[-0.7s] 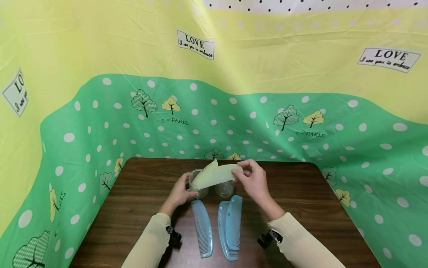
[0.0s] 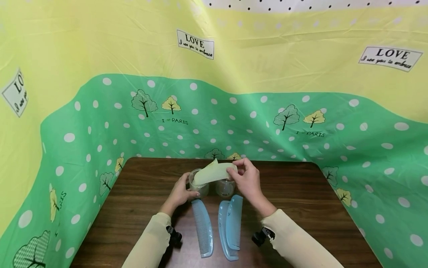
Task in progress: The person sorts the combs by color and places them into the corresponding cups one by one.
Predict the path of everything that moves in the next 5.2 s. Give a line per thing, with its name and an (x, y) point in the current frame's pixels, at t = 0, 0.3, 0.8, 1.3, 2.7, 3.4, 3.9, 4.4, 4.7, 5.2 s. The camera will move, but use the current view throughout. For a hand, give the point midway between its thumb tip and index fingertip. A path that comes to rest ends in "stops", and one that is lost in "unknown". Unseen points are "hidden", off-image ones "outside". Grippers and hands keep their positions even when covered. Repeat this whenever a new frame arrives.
pale green comb: (215, 173) (212, 173) (208, 174) stops
right hand: (236, 167) (233, 168) (227, 166) (223, 165) (219, 165) (230, 170) (238, 175) (243, 180) (244, 183) (244, 188)

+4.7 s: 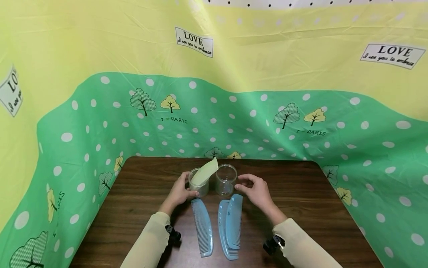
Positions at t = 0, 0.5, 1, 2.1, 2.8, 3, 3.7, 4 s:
right hand: (244, 183) (244, 187) (243, 191) (242, 201) (242, 201) (242, 201) (246, 201) (249, 201)

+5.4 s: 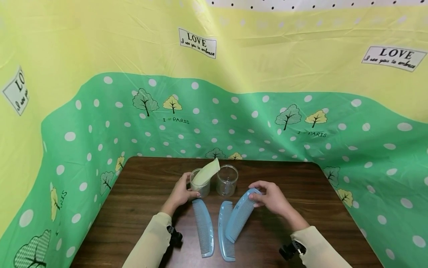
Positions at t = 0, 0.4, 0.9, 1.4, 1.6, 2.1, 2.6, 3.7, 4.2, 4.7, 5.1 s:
blue comb: (241, 214) (244, 207) (245, 194) (250, 180) (253, 176) (256, 168) (251, 167) (241, 168) (239, 169) (235, 171) (233, 174)
right hand: (256, 194) (261, 190) (266, 179) (276, 169) (279, 166) (282, 161) (275, 160) (261, 158) (257, 158) (251, 160) (248, 163)

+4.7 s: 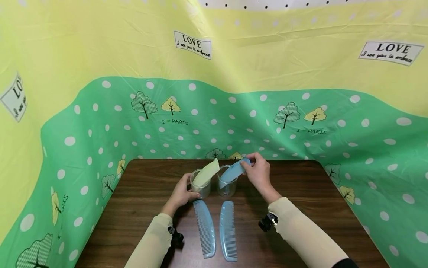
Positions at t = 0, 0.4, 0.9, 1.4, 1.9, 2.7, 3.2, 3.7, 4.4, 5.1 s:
right hand: (250, 160) (247, 162) (246, 164) (246, 165) (249, 170) (246, 183) (242, 190) (238, 195) (233, 203) (232, 207)

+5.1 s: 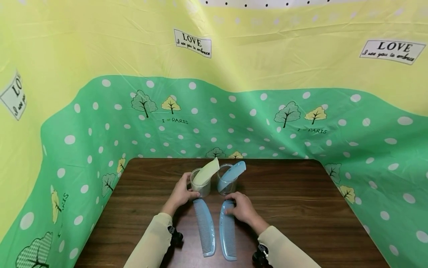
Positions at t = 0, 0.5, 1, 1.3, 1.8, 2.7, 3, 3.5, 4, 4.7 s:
blue comb: (227, 230) (229, 230) (231, 228) (232, 227) (234, 217) (237, 202) (239, 194) (242, 184) (245, 174) (248, 167)
right hand: (232, 207) (235, 206) (241, 204) (243, 201) (248, 196) (255, 184) (260, 178) (266, 170) (272, 165) (273, 160)

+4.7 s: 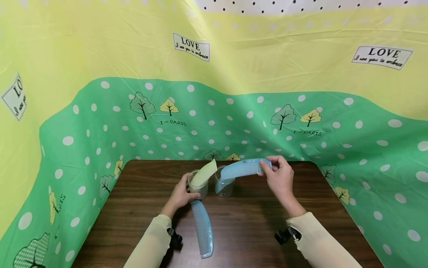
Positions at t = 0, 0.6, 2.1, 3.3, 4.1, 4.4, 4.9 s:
blue comb: (245, 167) (240, 170) (230, 173) stops
right hand: (270, 161) (262, 162) (244, 160) (243, 163) (246, 172) (246, 177) (242, 190)

